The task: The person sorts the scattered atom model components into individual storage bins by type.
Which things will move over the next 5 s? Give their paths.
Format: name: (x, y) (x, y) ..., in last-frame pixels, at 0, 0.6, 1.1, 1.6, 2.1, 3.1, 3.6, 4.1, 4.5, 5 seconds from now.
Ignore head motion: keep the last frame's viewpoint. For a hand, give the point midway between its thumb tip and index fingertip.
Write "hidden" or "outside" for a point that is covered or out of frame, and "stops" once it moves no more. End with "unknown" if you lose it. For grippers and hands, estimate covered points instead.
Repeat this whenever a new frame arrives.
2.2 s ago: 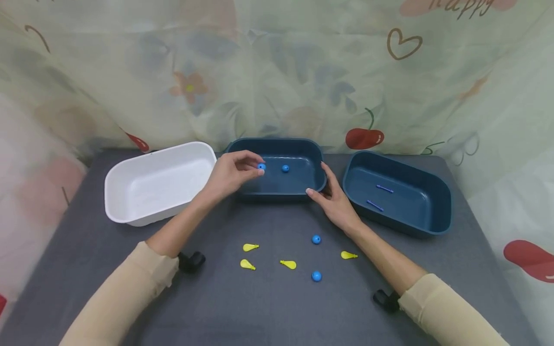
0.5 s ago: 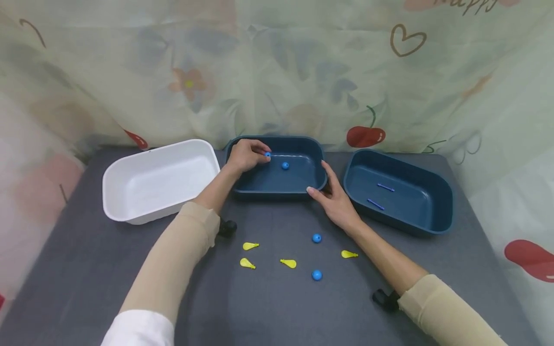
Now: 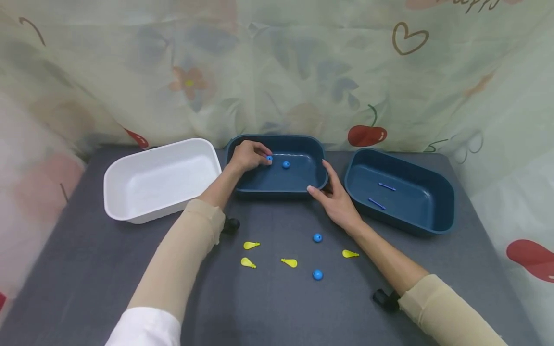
left hand: (271, 159) (271, 161) (271, 155) (274, 153) (283, 166) (303, 210) (314, 225) (320, 235) (320, 238) (319, 240)

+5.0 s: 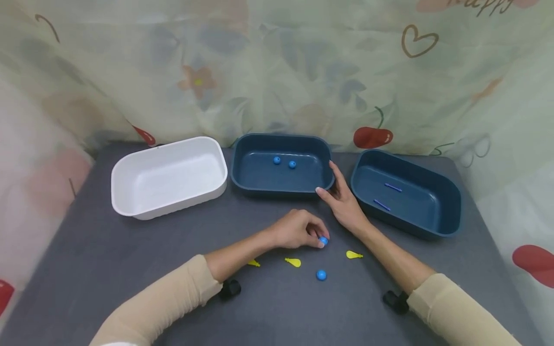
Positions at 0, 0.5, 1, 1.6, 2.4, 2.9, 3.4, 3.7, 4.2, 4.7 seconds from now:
blue atom ball: (324, 241) (327, 242) (319, 219) (295, 179) (277, 167) (274, 163) (277, 161) (280, 161) (286, 166) (286, 172)
left hand: (324, 240) (327, 240) (320, 218) (298, 180) (280, 169) (277, 164) (279, 164) (282, 163) (288, 167) (288, 172)

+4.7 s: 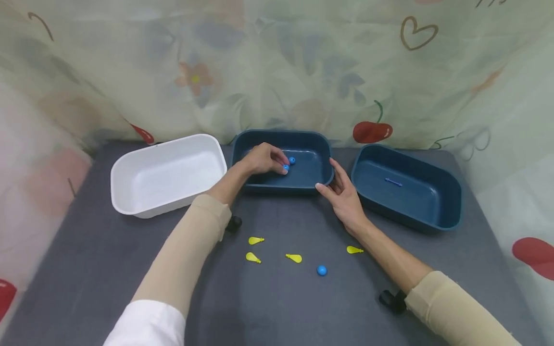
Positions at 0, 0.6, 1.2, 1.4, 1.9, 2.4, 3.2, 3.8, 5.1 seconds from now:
left hand: (288, 168) (287, 171) (289, 162) (292, 158) (308, 167) (311, 187) (319, 232) (325, 261) (326, 268)

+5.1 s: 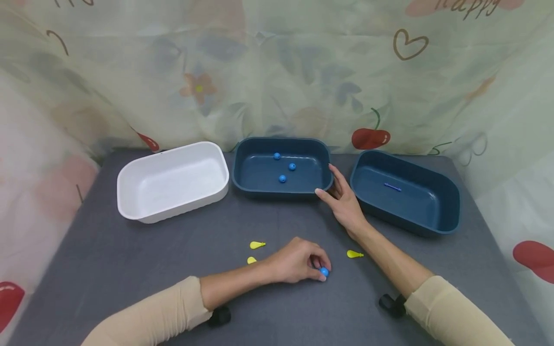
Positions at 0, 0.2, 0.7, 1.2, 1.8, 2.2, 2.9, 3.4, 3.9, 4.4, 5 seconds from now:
blue atom ball: (325, 272) (327, 269) (326, 257) (313, 229) (289, 185) (278, 168) (275, 158) (276, 158) (279, 161) (280, 166) (281, 169)
left hand: (326, 271) (328, 267) (326, 254) (315, 229) (294, 186) (282, 170) (277, 159) (278, 158) (281, 160) (282, 166) (283, 168)

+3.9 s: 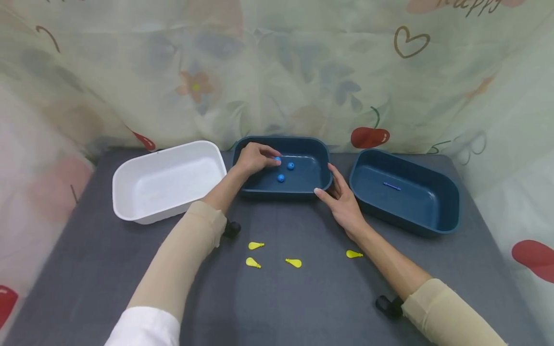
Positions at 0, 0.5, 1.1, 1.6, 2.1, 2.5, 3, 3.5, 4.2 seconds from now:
blue atom ball: (278, 161) (278, 166) (280, 169) stops
left hand: (280, 160) (281, 165) (282, 167) (281, 166) (278, 152) (269, 152) (237, 156) (202, 167) (154, 181)
right hand: (320, 176) (321, 176) (321, 176) (323, 174) (328, 183) (328, 191) (336, 205) (352, 211) (361, 232)

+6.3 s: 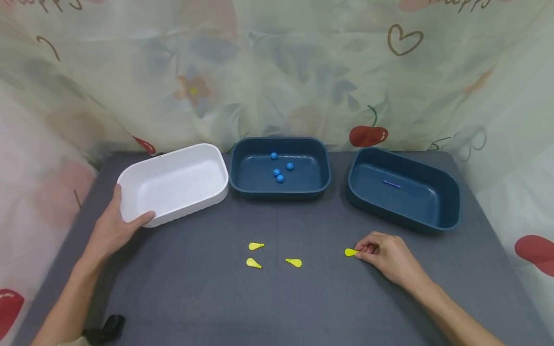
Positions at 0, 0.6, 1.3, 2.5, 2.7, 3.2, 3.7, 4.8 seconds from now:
yellow teardrop-shaped piece: (351, 253) (347, 254) (329, 239) (242, 188) (227, 179) (200, 166) (177, 168) (161, 178)
right hand: (353, 251) (348, 252) (328, 237) (245, 188) (232, 180) (206, 167) (183, 167) (168, 177)

